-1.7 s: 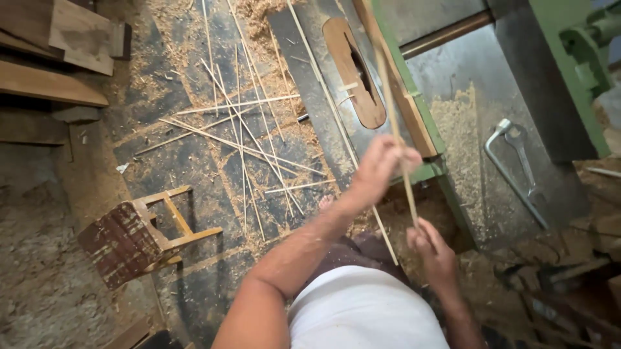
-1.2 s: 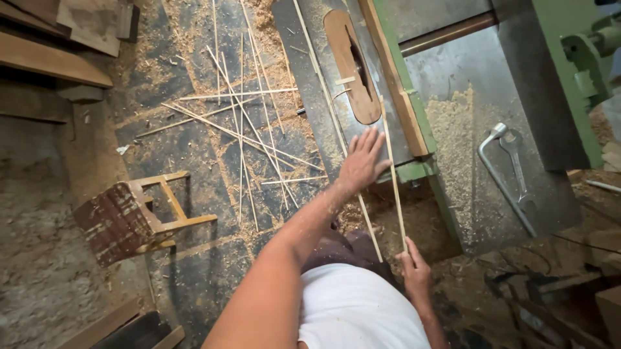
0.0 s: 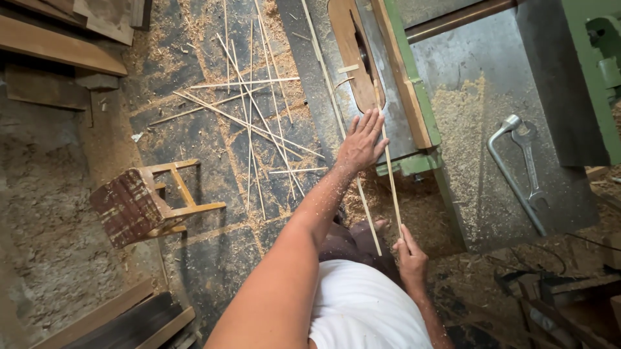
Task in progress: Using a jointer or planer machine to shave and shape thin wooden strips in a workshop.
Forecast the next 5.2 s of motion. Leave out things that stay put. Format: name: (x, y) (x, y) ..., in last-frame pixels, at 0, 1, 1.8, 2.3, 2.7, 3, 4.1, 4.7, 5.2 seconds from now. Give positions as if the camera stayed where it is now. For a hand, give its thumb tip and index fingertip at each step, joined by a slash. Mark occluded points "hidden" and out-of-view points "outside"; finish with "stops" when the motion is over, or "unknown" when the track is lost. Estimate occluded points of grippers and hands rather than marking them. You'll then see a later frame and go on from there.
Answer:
right hand: (401, 241)/(404, 225) (398, 238)/(401, 223) (396, 234)/(399, 219) (399, 236)/(402, 221) (397, 234)/(401, 218) (397, 232)/(400, 217) (397, 227)/(401, 212) (400, 232)/(404, 217) (398, 237)/(400, 220)

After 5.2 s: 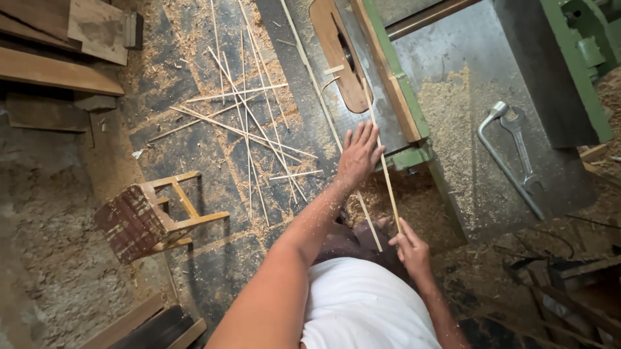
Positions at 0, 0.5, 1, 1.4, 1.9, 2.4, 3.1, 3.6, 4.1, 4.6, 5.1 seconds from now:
shorter thin wooden strip: (383, 160) (383, 160) (382, 159) (380, 158) (388, 173) (398, 192) (397, 203) (399, 204) (373, 183) (353, 145) (356, 122)
longer thin wooden strip: (328, 116) (328, 116) (328, 116) (328, 116) (328, 116) (328, 116) (328, 116) (328, 116) (328, 116) (328, 116) (366, 133)
left hand: (383, 148)/(375, 126) (383, 147)/(374, 125) (381, 146)/(373, 124) (380, 144)/(372, 123) (388, 164)/(381, 141) (390, 180)/(387, 162) (381, 157)/(385, 147) (375, 153)/(384, 150) (343, 156)/(348, 160) (353, 199)/(357, 211) (386, 188)/(387, 192)
right hand: (400, 236)/(401, 219) (399, 236)/(401, 219) (397, 235)/(398, 218) (396, 233)/(397, 216) (403, 249)/(403, 234) (412, 271)/(418, 262) (419, 283)/(411, 278) (427, 281)/(424, 275) (411, 257)/(413, 251) (399, 234)/(406, 218) (418, 247)/(417, 239)

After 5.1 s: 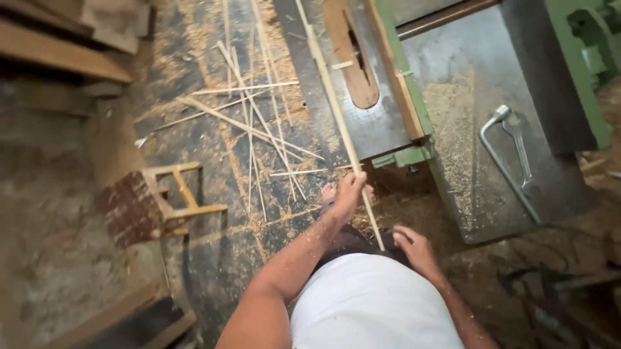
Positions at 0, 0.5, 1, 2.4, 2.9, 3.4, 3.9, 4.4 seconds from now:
shorter thin wooden strip: (336, 109) (353, 115) (364, 146) (348, 168) (298, 185) (304, 180) (304, 177) (328, 132)
longer thin wooden strip: (334, 107) (352, 132) (326, 94) (265, 101) (191, 183) (210, 196) (208, 203) (231, 174)
left hand: (364, 174)/(365, 179) (382, 183)/(386, 188) (371, 162)/(373, 170) (329, 174)/(341, 161) (301, 195)/(295, 189) (294, 190)/(292, 176) (291, 184)/(294, 173) (317, 140)/(315, 131)
right hand: (397, 236)/(396, 230) (387, 197)/(379, 201) (397, 241)/(392, 239) (421, 250)/(419, 242) (403, 192)/(408, 177) (384, 167)/(378, 165) (379, 163)/(372, 160) (366, 212)/(360, 209)

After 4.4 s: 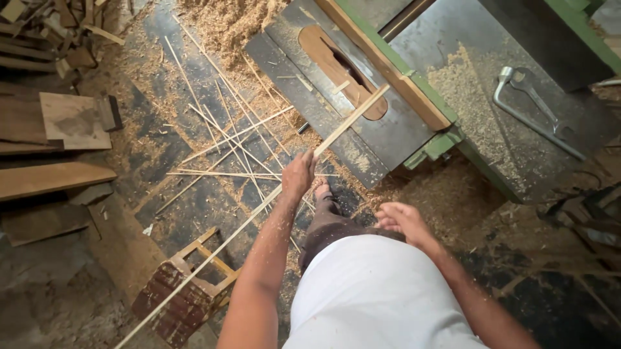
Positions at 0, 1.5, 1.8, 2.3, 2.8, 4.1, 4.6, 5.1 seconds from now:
shorter thin wooden strip: (323, 147) (318, 137) (317, 137) (316, 135) (315, 134) (370, 193) (375, 184) (332, 173)
longer thin wooden strip: (252, 216) (246, 207) (244, 207) (242, 208) (242, 210) (288, 221) (292, 215) (250, 228)
left hand: (317, 158)/(312, 151) (309, 150)/(304, 144) (308, 148)/(303, 143) (307, 147)/(302, 142) (307, 147)/(302, 142) (361, 203)/(358, 190) (342, 201)/(337, 191) (308, 193)/(304, 186)
right hand: (387, 207)/(381, 206) (391, 212)/(384, 213) (392, 213)/(384, 214) (391, 213)/(383, 214) (389, 212)/(382, 214) (390, 185)/(382, 186) (402, 168)/(395, 172) (433, 166)/(450, 156)

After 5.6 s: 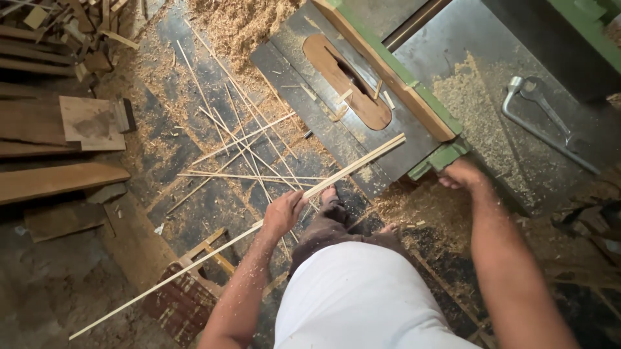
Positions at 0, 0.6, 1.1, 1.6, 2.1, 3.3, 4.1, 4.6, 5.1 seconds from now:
shorter thin wooden strip: (329, 181) (330, 181) (329, 182) (325, 188) (326, 177) (343, 189) (345, 127) (481, 126) (440, 46)
longer thin wooden strip: (239, 238) (242, 237) (241, 237) (239, 243) (244, 238) (219, 225) (296, 69) (523, 126) (491, 38)
green saw fence with wooden face: (395, 74) (390, 74) (392, 73) (394, 75) (375, 65) stops
left hand: (306, 200)/(301, 192) (307, 201)/(303, 194) (307, 200)/(303, 193) (301, 207)/(299, 202) (303, 199)/(299, 193) (320, 203)/(319, 191) (370, 175)/(354, 149) (399, 158)/(393, 133) (275, 184)/(271, 173)
right hand: (436, 167)/(441, 168) (443, 158)/(444, 156) (448, 149)/(450, 155) (449, 149)/(452, 156) (456, 160)/(456, 155) (372, 191)/(377, 171) (375, 168)/(373, 160) (443, 123)/(442, 120) (397, 52)/(397, 47)

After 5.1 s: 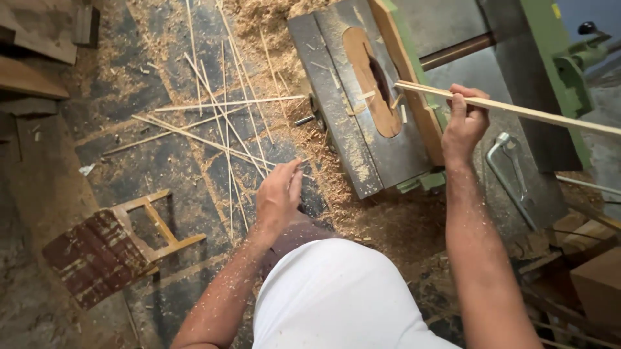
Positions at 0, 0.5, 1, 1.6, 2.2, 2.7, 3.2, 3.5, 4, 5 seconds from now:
shorter thin wooden strip: (500, 106) (521, 159) (346, 201) (291, 174) (340, 156) (348, 145) (350, 144) (350, 145) (349, 142) (363, 153)
longer thin wooden strip: (548, 116) (566, 152) (215, 184) (204, 226) (244, 202) (257, 187) (258, 183) (265, 183) (265, 178) (272, 186)
small pale wood offcut: (404, 114) (404, 114) (404, 114) (420, 142) (500, 204) (513, 206) stops
small tan wood offcut: (397, 101) (397, 101) (397, 101) (426, 144) (507, 206) (528, 214) stops
left hand: (300, 175)/(298, 163) (332, 172)/(333, 151) (315, 202)/(328, 181) (255, 200)/(254, 189) (309, 175)/(307, 167) (318, 162)/(317, 151) (316, 160)/(332, 144) (320, 164)/(331, 146) (324, 158)/(325, 146) (345, 164)/(342, 154)
right hand: (458, 95)/(460, 90) (476, 159)/(479, 158) (355, 204)/(358, 203) (414, 154)/(423, 144) (495, 212)/(511, 207) (408, 232)/(413, 222) (367, 190)/(369, 177) (347, 160)/(359, 138) (345, 158)/(358, 136) (362, 163)/(384, 143)

